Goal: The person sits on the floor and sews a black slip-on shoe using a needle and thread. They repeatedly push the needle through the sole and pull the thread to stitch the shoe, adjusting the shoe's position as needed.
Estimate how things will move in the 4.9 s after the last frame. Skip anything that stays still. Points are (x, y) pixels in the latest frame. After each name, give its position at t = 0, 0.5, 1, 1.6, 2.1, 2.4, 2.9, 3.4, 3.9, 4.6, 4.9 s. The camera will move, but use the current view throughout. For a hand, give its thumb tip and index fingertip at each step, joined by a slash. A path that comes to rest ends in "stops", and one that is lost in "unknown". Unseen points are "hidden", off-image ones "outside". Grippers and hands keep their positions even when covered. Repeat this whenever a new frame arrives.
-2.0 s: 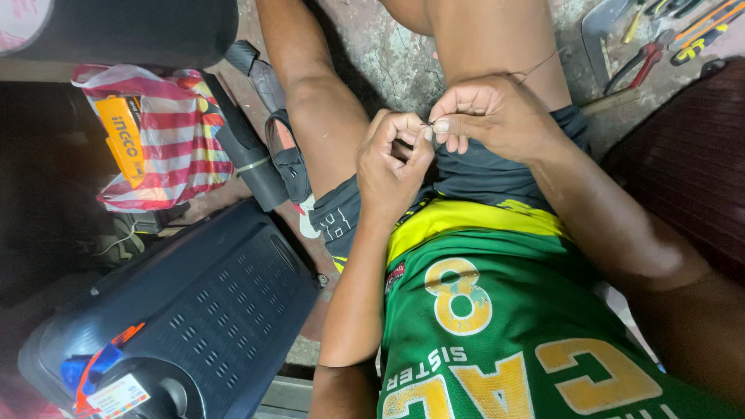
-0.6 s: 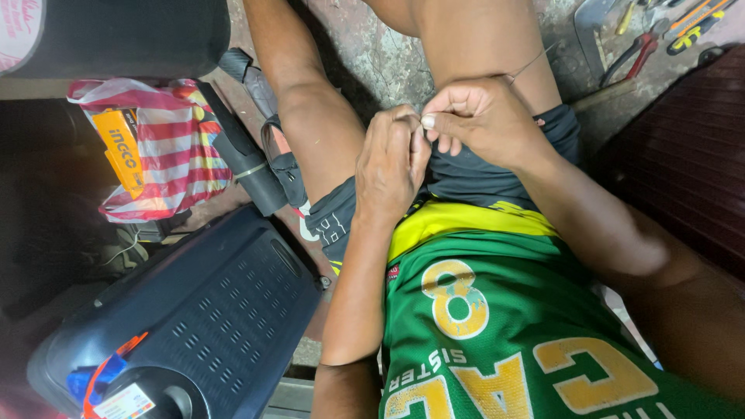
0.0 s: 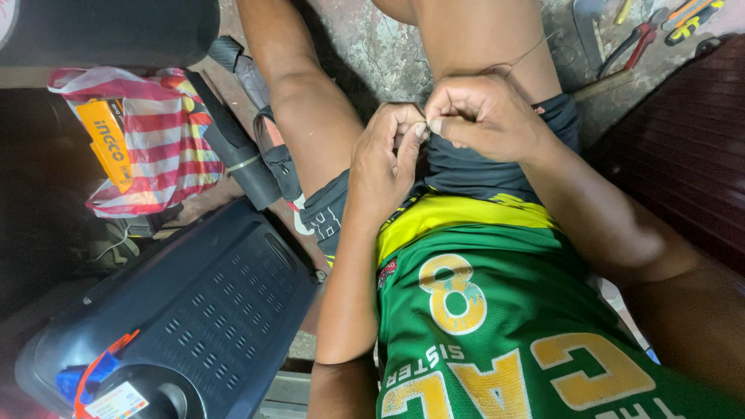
sewing needle with black thread: (430, 121) (436, 109) (433, 106) (434, 111) (436, 113) (431, 123) (542, 73) (538, 37) (524, 33) (570, 33) (562, 34)
left hand: (419, 126)/(416, 123) (427, 120)/(421, 111) (430, 116)/(421, 110) (400, 120)/(396, 118) (423, 127)/(425, 110) (411, 126)/(412, 120) (377, 146)/(381, 146) (396, 179)/(399, 173) (413, 192)/(413, 188) (395, 190)/(392, 187) (339, 198)/(341, 196)
right hand: (438, 127)/(433, 125) (445, 106)/(440, 112) (442, 107)/(437, 111) (447, 110)/(445, 111) (443, 112)/(440, 115) (436, 127)/(438, 127) (533, 79)/(539, 85) (524, 67)/(550, 72) (513, 53)/(527, 56) (542, 51)/(548, 62) (549, 48)/(563, 51)

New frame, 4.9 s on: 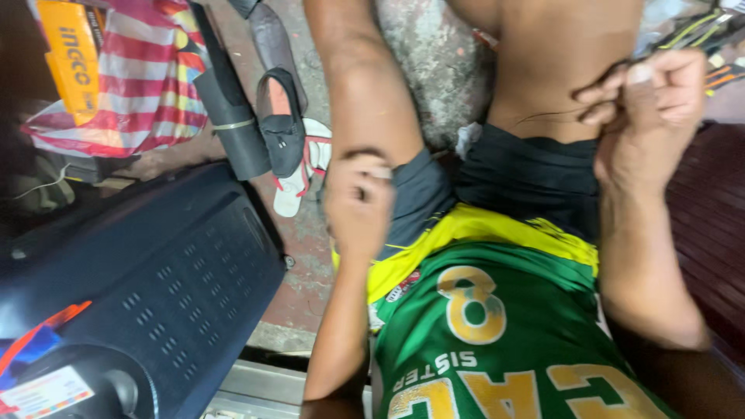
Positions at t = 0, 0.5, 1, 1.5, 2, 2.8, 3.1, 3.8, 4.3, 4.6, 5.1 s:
sewing needle with black thread: (658, 52) (637, 49) (646, 58) (639, 27) (629, 3) (633, 21) (574, 108) (581, 96) (632, 31) (670, 91) (631, 67)
black loafer with pink insole: (281, 122) (281, 122) (287, 102) (288, 94) (292, 103) (257, 65) (283, 69) stops
black slip-on shoe: hidden (335, 170) (335, 170) (335, 170) (335, 170) (335, 170) (339, 164) (292, 162) (332, 117) (471, 154) (509, 187)
left hand: (372, 177)/(375, 175) (298, 162)/(292, 158) (300, 113)/(294, 110) (298, 130)/(283, 126) (324, 154)/(284, 127) (273, 140)/(240, 114) (329, 171)/(323, 168) (282, 165)/(275, 146) (313, 92)/(307, 67) (413, 105)/(431, 74) (427, 132)/(441, 92)
right hand: (642, 64)/(649, 71) (630, 69)/(629, 78) (649, 85)/(631, 106) (621, 53)/(627, 65) (608, 33)/(615, 46) (614, 47)/(621, 58) (632, 53)/(622, 69) (643, 42)/(627, 67) (637, 40)/(633, 53) (670, 112)/(652, 91) (600, 105)/(593, 87)

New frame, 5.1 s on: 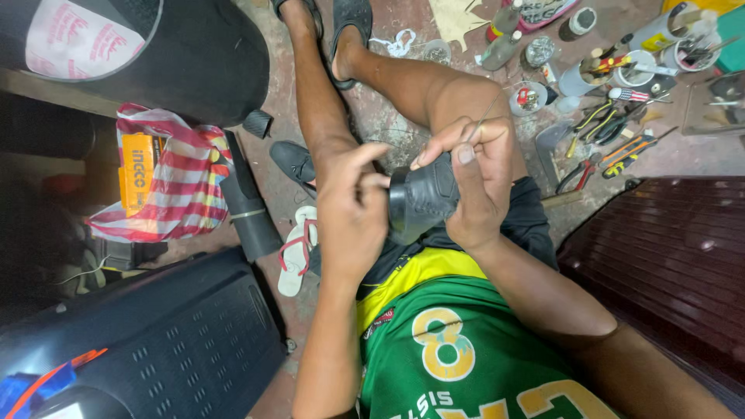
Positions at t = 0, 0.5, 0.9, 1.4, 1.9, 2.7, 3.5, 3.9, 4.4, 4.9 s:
sewing needle with black thread: (477, 126) (449, 126) (441, 116) (447, 111) (453, 105) (442, 106) (437, 112) (441, 118) (456, 129) (455, 129)
black slip-on shoe: (424, 198) (410, 199) (405, 202) (407, 200) (414, 199) (414, 204) (409, 209) (411, 214) (412, 223) (413, 221)
left hand: (377, 175)/(381, 149) (399, 211)/(389, 204) (380, 203)/(375, 202) (374, 214)/(375, 212) (395, 226)/(370, 201) (398, 222)/(390, 213) (392, 228)/(385, 223) (394, 242)/(388, 236) (408, 262)/(401, 256) (414, 243)/(377, 220)
right hand: (465, 145)/(465, 139) (437, 150)/(441, 150) (430, 142)/(435, 141) (437, 137)/(437, 141) (442, 135)/(439, 136) (433, 140)/(431, 140) (428, 146)/(428, 143) (432, 155)/(432, 151) (442, 166)/(442, 170) (441, 165)/(441, 165)

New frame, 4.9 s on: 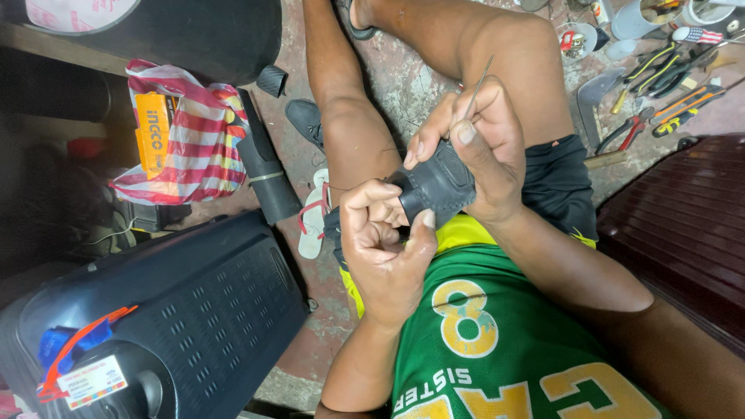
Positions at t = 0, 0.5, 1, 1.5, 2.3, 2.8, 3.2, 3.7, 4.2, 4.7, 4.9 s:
sewing needle with black thread: (478, 86) (476, 88) (476, 91) (470, 90) (458, 83) (461, 82) (461, 81) (465, 79) (467, 78) stops
left hand: (431, 215)/(392, 191) (432, 217)/(394, 192) (430, 218)/(390, 182) (430, 215)/(392, 181) (434, 217)/(416, 202) (412, 210)/(407, 212) (405, 216)/(404, 212) (408, 223)/(395, 205) (410, 206)/(403, 200) (397, 205)/(398, 197) (391, 200)/(393, 189)
right hand: (462, 128)/(462, 129) (460, 127)/(461, 133) (461, 131)/(464, 133) (457, 129)/(461, 132) (450, 123)/(454, 128) (450, 122)/(454, 127) (451, 120)/(452, 126) (457, 117)/(457, 121) (458, 115)/(461, 118) stops

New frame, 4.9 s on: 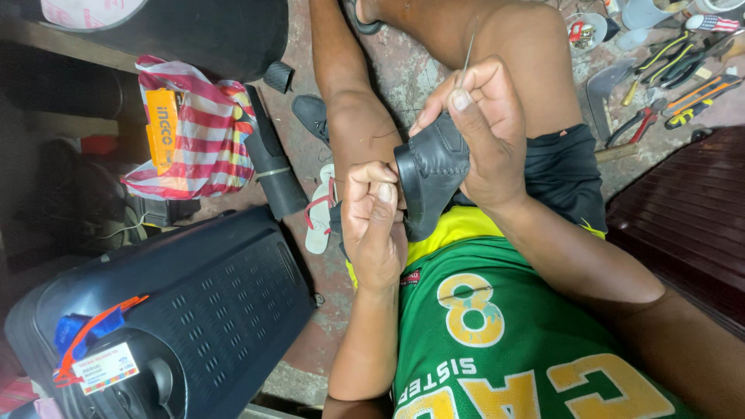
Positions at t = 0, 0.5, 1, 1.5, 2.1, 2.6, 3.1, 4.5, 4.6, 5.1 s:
sewing needle with black thread: (467, 61) (466, 63) (469, 65) (467, 85) (476, 92) (479, 78) (509, 122) (605, 44) (645, 54) outside
black slip-on shoe: (432, 175) (436, 169) (434, 171) (431, 177) (434, 187) (454, 204) (461, 232) (404, 231) (406, 227) (429, 182)
left hand: (388, 187)/(391, 176) (423, 184)/(415, 178) (416, 192)/(409, 189) (415, 212)/(405, 201) (431, 212)/(405, 189) (464, 228)/(427, 207) (474, 254)/(427, 220) (404, 247)/(363, 212) (403, 241)/(365, 207) (420, 197)/(391, 166)
right hand: (458, 94)/(459, 100) (458, 97)/(459, 102) (458, 102)/(459, 109) (458, 112)/(462, 115) (473, 116)/(464, 114) (474, 123)/(462, 129) (499, 163)/(494, 156) (595, 79)/(581, 96) (649, 78)/(631, 106) outside

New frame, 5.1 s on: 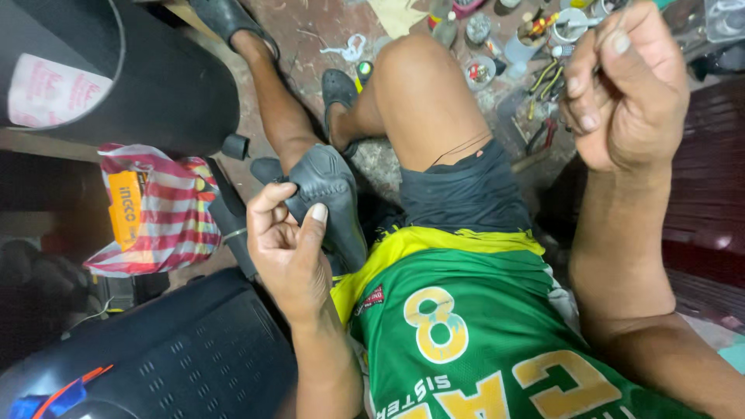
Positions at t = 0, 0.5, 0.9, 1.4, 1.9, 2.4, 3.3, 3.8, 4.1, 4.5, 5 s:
sewing needle with black thread: (617, 21) (596, 17) (526, 59) (414, 63) (335, 85) (306, 119) (345, 222) (335, 206) (338, 213) hidden hidden
black slip-on shoe: (328, 200) (357, 158) (360, 146) (370, 135) (349, 168) (328, 182) (307, 173) (329, 168) (336, 167) (347, 166) (351, 164)
left hand: (324, 214)/(290, 190) (352, 162)/(331, 141) (359, 160)/(340, 127) (351, 161)/(338, 123) (334, 190)/(308, 161) (321, 180)/(295, 148) (310, 190)/(276, 146) (311, 194)/(267, 157) (311, 206)/(272, 165) (325, 211)/(287, 169) (332, 212)/(299, 178)
right hand: (622, 42)/(610, 57) (594, 43)/(591, 59) (535, 72)/(538, 82) (423, 86)/(421, 81) (350, 97)/(347, 101) (322, 126)/(317, 128) (362, 237)/(342, 221) (342, 205)/(335, 221) (345, 208)/(333, 216) (352, 213)/(349, 224) (353, 207)/(337, 210)

